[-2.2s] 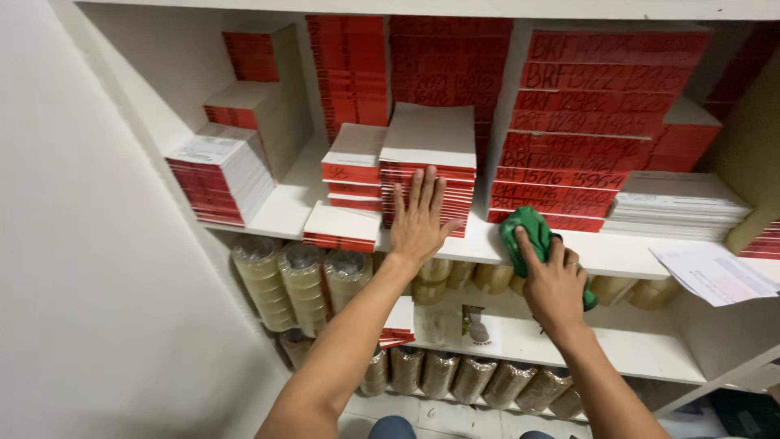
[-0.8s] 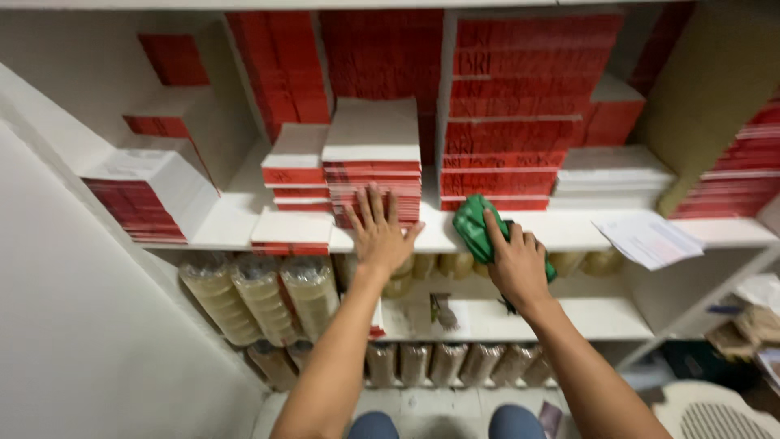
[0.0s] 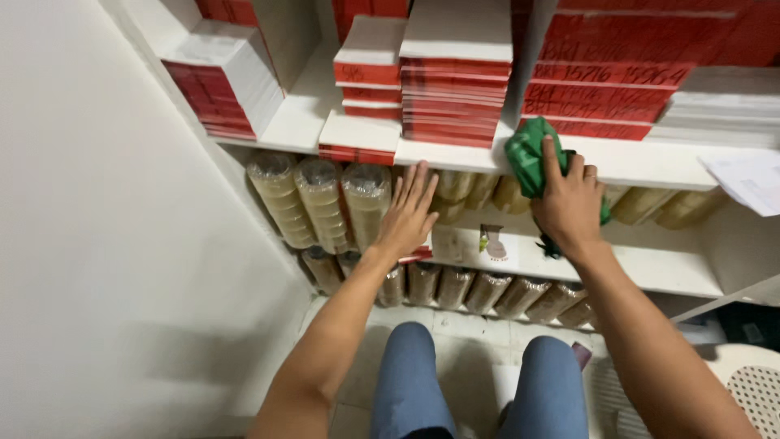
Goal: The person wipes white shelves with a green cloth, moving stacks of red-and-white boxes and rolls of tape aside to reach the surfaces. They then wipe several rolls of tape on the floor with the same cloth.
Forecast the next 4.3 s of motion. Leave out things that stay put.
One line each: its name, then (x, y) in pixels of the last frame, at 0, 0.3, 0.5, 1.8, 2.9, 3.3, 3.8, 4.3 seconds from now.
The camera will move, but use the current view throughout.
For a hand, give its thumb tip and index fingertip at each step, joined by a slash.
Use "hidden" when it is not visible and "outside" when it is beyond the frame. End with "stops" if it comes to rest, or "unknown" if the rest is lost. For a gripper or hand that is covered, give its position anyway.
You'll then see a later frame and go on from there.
green cloth: (531, 159) (486, 210) (467, 246) (426, 253) (488, 239) (582, 228) (658, 169) (657, 232)
small white pad with red spine: (423, 243) (423, 243) (404, 231) (400, 234) (458, 242) (561, 217) (627, 182) (609, 169)
left hand: (438, 220)/(439, 182) (410, 241)/(408, 244) (418, 234)/(412, 259) (407, 247)/(401, 260) (469, 235)/(469, 231) (565, 217)/(571, 210) (611, 178)/(614, 165) (569, 165)/(576, 155)
right hand: (540, 209)/(550, 146) (501, 253)/(505, 200) (483, 279)/(482, 234) (444, 277)/(434, 239) (490, 279)/(499, 228) (553, 259)/(605, 203) (636, 205)/(684, 142) (670, 205)/(716, 151)

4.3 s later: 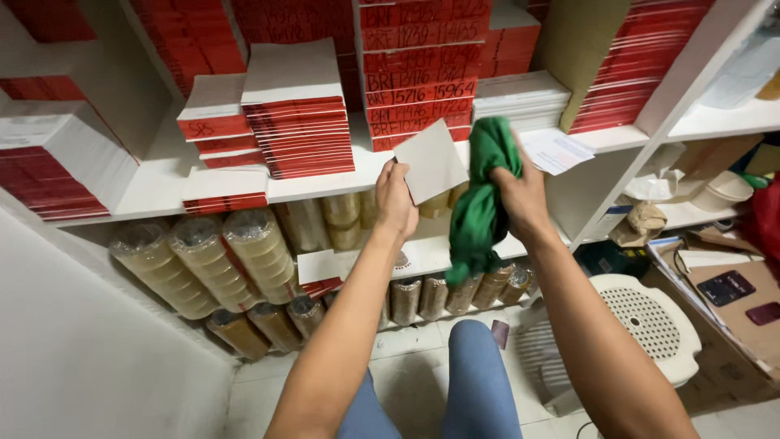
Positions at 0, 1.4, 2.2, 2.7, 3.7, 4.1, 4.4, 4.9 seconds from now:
green cloth: (483, 201) (390, 158) (404, 174) (403, 171) (394, 217) (360, 284) (344, 294) (340, 292)
small white pad with red spine: (430, 161) (288, 149) (175, 72) (212, 87) stops
left hand: (410, 166)/(413, 157) (296, 146)/(282, 135) (165, 79)/(141, 74) (222, 100)/(204, 107) (305, 233)/(307, 216) (305, 299)/(302, 300) (316, 280)/(318, 298) (313, 281)/(318, 287)
right hand: (482, 179)/(498, 133) (400, 179)/(393, 129) (408, 185)/(405, 139) (407, 187)/(406, 139) (401, 244)/(402, 204) (368, 293)/(363, 258) (349, 306)/(345, 270) (346, 305)/(343, 273)

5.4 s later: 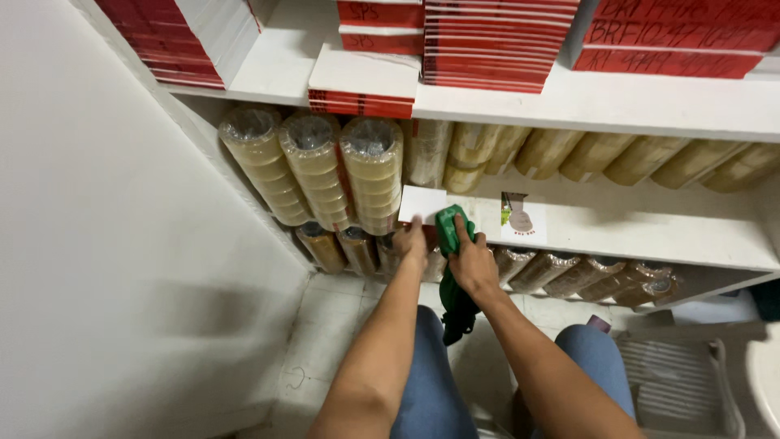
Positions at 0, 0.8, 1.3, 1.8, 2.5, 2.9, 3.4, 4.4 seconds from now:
green cloth: (452, 238) (479, 229) (649, 181) (759, 202) outside (737, 146) (685, 249) (656, 96)
small white pad with red spine: (422, 206) (444, 208) (606, 186) (774, 114) (724, 121) (691, 103) (767, 101) outside
left hand: (418, 215)/(416, 228) (446, 227)/(432, 218) (614, 211)/(612, 203) outside/(709, 79) (718, 76)/outside (694, 52)/(739, 61) (758, 170)/(669, 88) outside
right hand: (452, 262)/(459, 222) (483, 267)/(488, 217) (646, 247)/(662, 185) outside (763, 193)/outside (709, 215)/(760, 119) (754, 165)/(763, 155) (629, 118)/(670, 51)

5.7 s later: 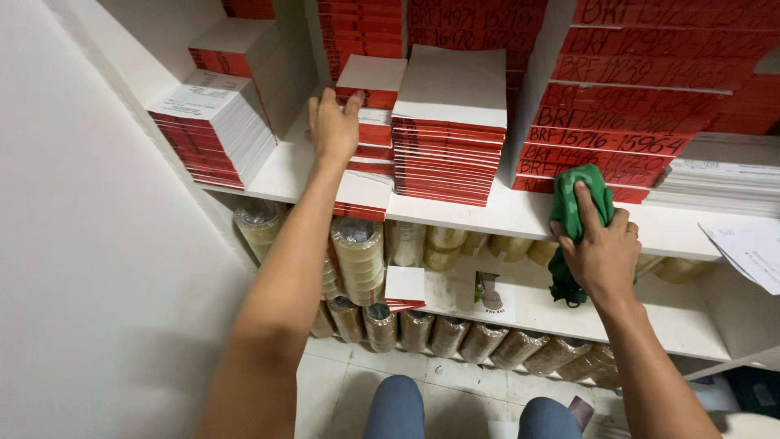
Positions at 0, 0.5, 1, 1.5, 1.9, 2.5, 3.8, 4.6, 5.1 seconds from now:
green cloth: (572, 213) (504, 280) (436, 315) (429, 314) (435, 315) (477, 313) (504, 317) (527, 352) (517, 315)
small white pad with red spine: (405, 283) (405, 283) (405, 283) (405, 284) (405, 293) (449, 310) (471, 263) (481, 231) (434, 189)
left hand: (360, 100)/(336, 98) (404, 292)/(406, 283) (400, 307)/(393, 316) (393, 294)/(391, 298) (397, 306)/(392, 307) (452, 304)/(450, 298) (462, 243)/(472, 238) (460, 285)/(436, 220) (453, 252)/(392, 189)
right hand: (557, 234)/(582, 191) (491, 311)/(510, 284) (433, 333)/(437, 297) (420, 330)/(426, 296) (428, 327)/(441, 294) (473, 351)/(475, 305) (493, 325)/(504, 275) (483, 257)/(497, 281) (476, 257)/(479, 220)

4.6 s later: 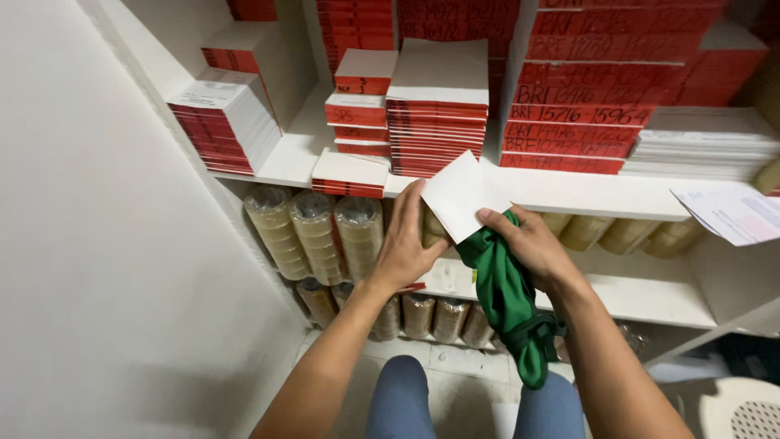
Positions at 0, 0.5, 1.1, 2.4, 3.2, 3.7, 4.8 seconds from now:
green cloth: (506, 293) (497, 264) (560, 221) (556, 217) (437, 302) (427, 297) (447, 281)
small white pad with red spine: (464, 196) (421, 160) (368, 50) (370, 64) stops
pair of white pads with red spines: (413, 285) (413, 285) (413, 285) (413, 285) (413, 285) (405, 275) (421, 262)
left hand: (449, 247)/(424, 188) (440, 215)/(384, 159) (393, 69)/(331, 43) (391, 81)/(327, 56) (401, 289)/(394, 299) (395, 286)/(390, 289) (424, 283)/(413, 278)
right hand: (464, 213)/(478, 235) (459, 213)/(461, 184) (553, 198)/(566, 163) (553, 203)/(572, 166) (430, 298)/(436, 273) (418, 306)/(420, 278) (444, 304)/(445, 267)

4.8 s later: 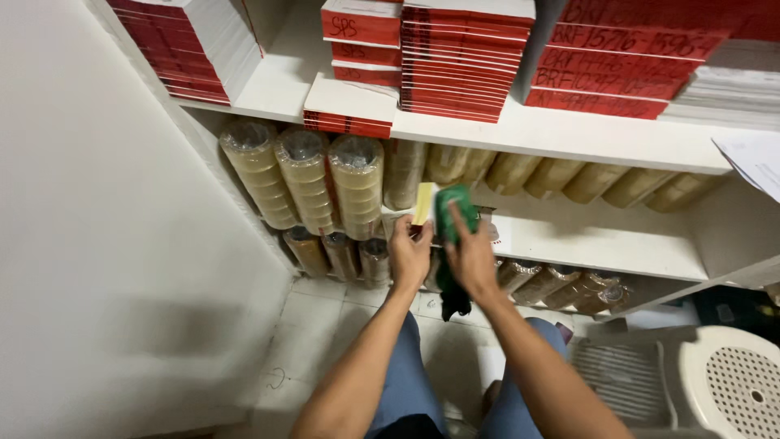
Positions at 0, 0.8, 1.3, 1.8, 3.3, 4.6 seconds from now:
green cloth: (453, 226) (509, 260) (513, 240) (565, 274) (632, 215) (554, 234)
pair of white pads with red spines: (425, 205) (477, 219) (470, 219) (583, 139) (580, 155) (537, 105)
left hand: (429, 228)/(416, 223) (465, 201)/(483, 207) (460, 200)/(484, 204) (551, 110)/(526, 133) (554, 132)/(527, 134) (542, 185)/(494, 91)
right hand: (449, 250)/(452, 210) (510, 250)/(524, 211) (503, 265)/(507, 222) (581, 233)/(608, 202) (685, 178)/(714, 147) (547, 134)/(547, 137)

